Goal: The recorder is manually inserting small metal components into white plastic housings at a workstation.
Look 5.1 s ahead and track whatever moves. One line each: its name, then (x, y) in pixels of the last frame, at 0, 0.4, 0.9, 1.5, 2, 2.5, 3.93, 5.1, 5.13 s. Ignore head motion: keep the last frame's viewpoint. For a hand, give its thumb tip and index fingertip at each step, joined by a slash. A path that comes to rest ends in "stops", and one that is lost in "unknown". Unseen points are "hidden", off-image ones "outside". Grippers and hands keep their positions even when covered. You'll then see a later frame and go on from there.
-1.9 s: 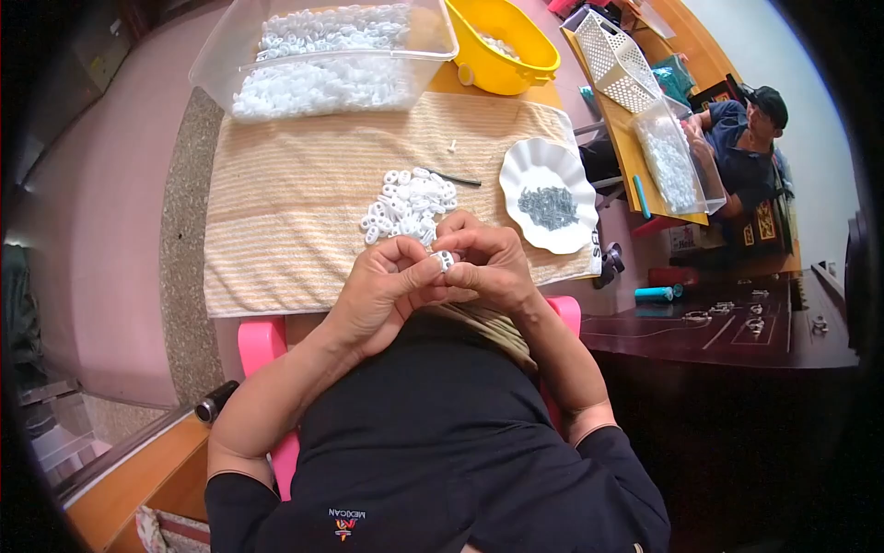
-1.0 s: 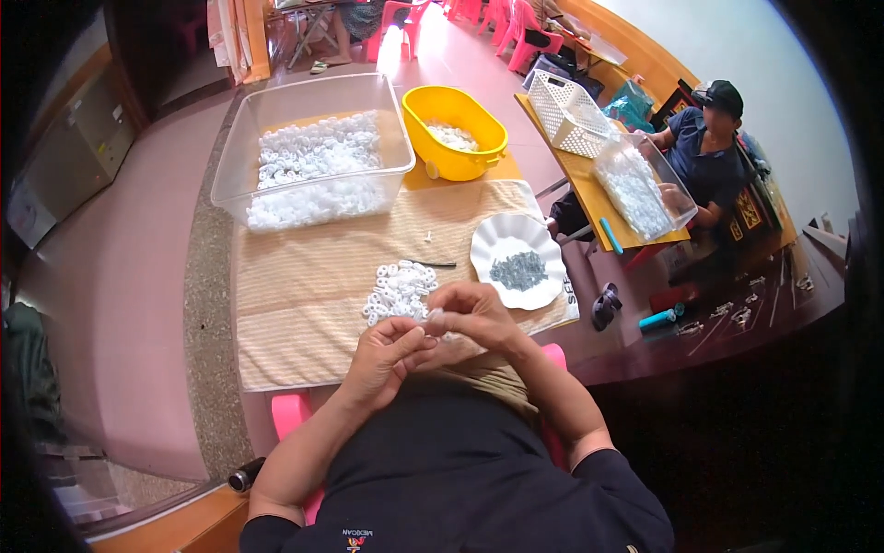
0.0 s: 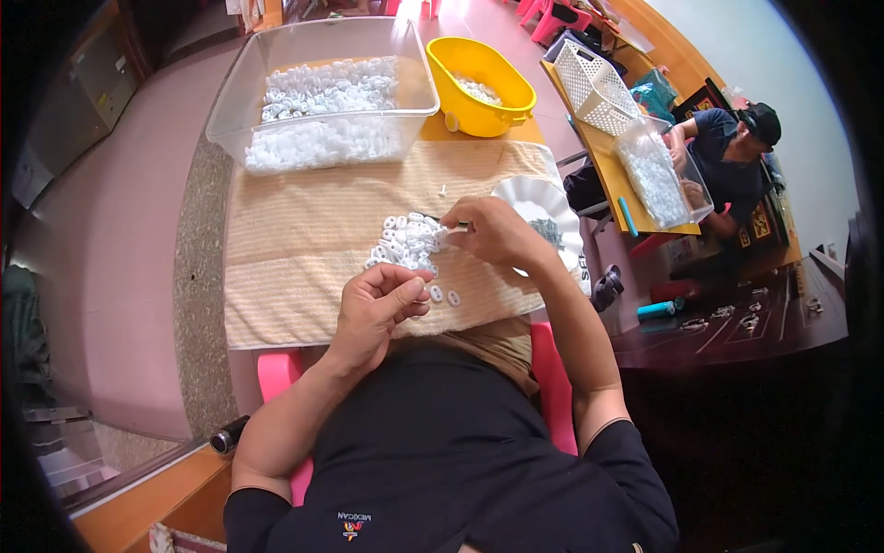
right hand: (456, 236)/(449, 222) (453, 255)/(453, 246) (451, 258)/(453, 252) (437, 247)/(436, 237) (436, 247)/(436, 239) (439, 244)/(440, 239) (445, 248)/(445, 246) (424, 269)/(419, 265) (424, 270)/(419, 266)

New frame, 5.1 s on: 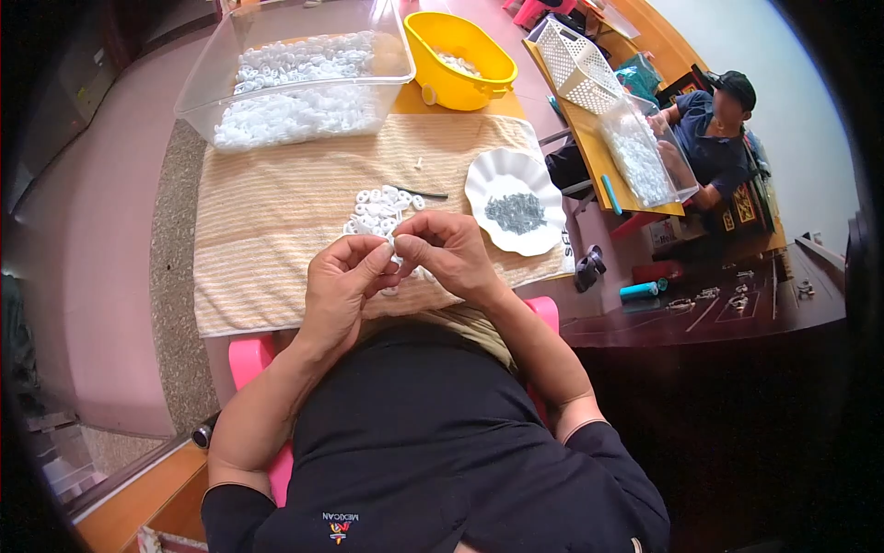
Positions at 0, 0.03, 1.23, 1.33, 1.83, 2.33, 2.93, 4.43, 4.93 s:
white plastic housing base: (394, 254) (394, 254) (400, 256) (406, 255) (415, 268) (417, 271) (409, 264) stops
left hand: (382, 246)/(386, 243) (382, 247)/(387, 244) (392, 254)/(397, 252) (395, 256)/(398, 254) (406, 269)/(407, 265) (412, 273)/(412, 266) (404, 267)/(405, 256) stops
right hand: (399, 243)/(394, 240) (400, 244)/(394, 240) (498, 193)/(495, 185) (498, 194)/(494, 185) (497, 193)/(492, 192) (497, 191)/(493, 183) (465, 220)/(463, 216) (420, 262)/(413, 260) (417, 264)/(414, 267)

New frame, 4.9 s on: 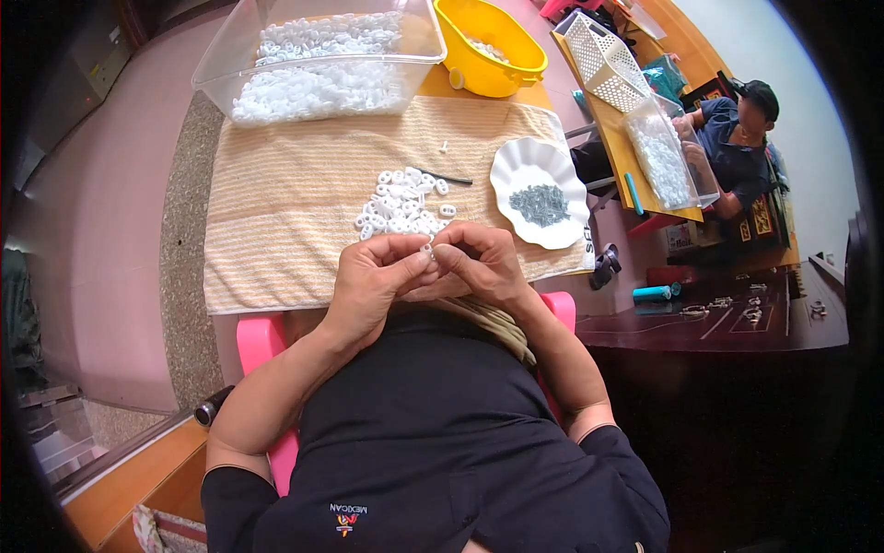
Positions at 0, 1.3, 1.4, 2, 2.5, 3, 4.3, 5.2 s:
white oval plastic cover: (447, 210) (447, 210) (447, 210) (447, 210) hidden hidden (436, 211) (436, 229)
right hand: (438, 249)/(435, 252) (445, 247)/(437, 247) (445, 247)/(437, 247) (441, 251)/(434, 247) (442, 223)/(440, 211) (436, 220)/(443, 217) (441, 218)/(442, 215) (443, 237)/(432, 217)

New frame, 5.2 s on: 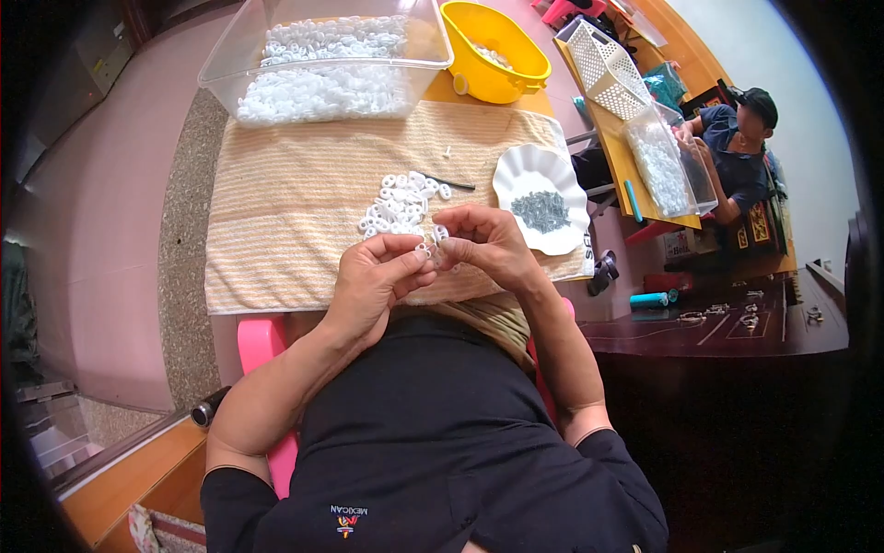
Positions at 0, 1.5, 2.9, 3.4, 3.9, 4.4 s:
white oval plastic cover: (439, 234) (440, 244) (439, 251) stops
right hand: (445, 241)/(435, 222) (448, 252)/(434, 235) (444, 260)/(430, 239) (446, 260)/(430, 240) (450, 256)/(432, 238) (448, 268)/(432, 246)

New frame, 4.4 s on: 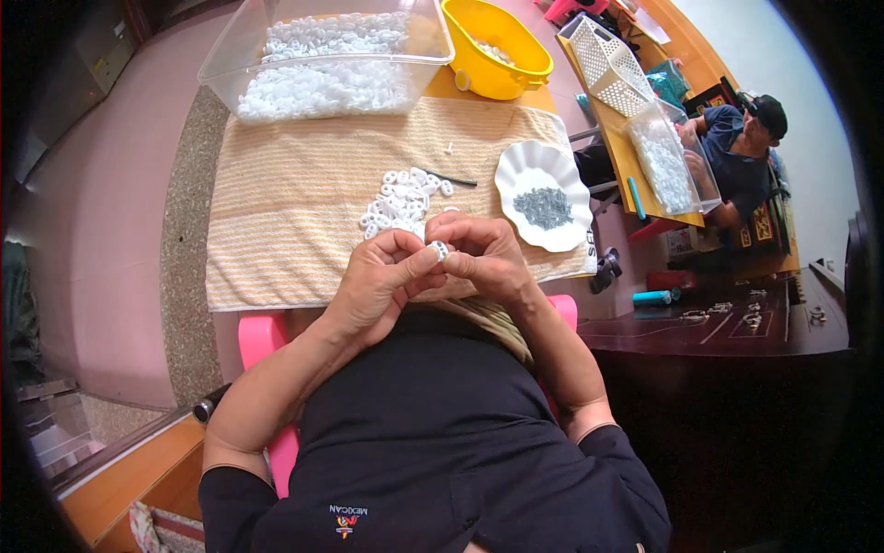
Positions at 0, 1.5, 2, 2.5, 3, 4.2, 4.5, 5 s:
white plastic housing base: hidden (429, 244) (414, 221) (416, 223) (420, 227) (430, 247) stops
left hand: (430, 252)/(427, 254) (415, 236)/(413, 239) (400, 223)/(396, 224) (403, 226)/(399, 227) (408, 229)/(406, 230) (426, 251)/(423, 245) stops
right hand: (449, 265)/(433, 243) (478, 199)/(474, 186) (454, 239)/(445, 223) (445, 240)/(447, 234) (458, 216)/(459, 211) (442, 257)/(431, 238) (441, 262)/(427, 240) (517, 203)/(513, 188)

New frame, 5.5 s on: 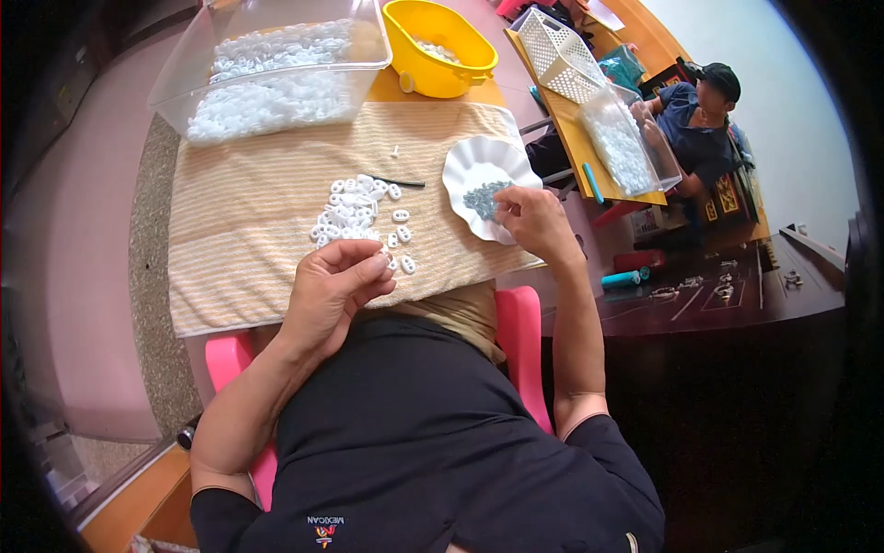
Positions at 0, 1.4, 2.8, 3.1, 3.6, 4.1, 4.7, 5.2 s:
small metal spring: hidden (485, 190) (399, 255) (398, 258) hidden hidden hidden hidden
left hand: (378, 258)/(378, 249) (385, 266)/(383, 258) (387, 266)/(393, 253) (387, 266)/(391, 255) (388, 266)/(393, 259) (390, 271)/(394, 259) (385, 265)/(388, 254) unknown
right hand: (504, 212)/(502, 197) (492, 205)/(492, 194) (408, 261)/(402, 255) (409, 264)/(403, 260) (402, 264)/(400, 265) (401, 263)/(397, 266) (418, 213)/(414, 205) (409, 215)/(408, 204)

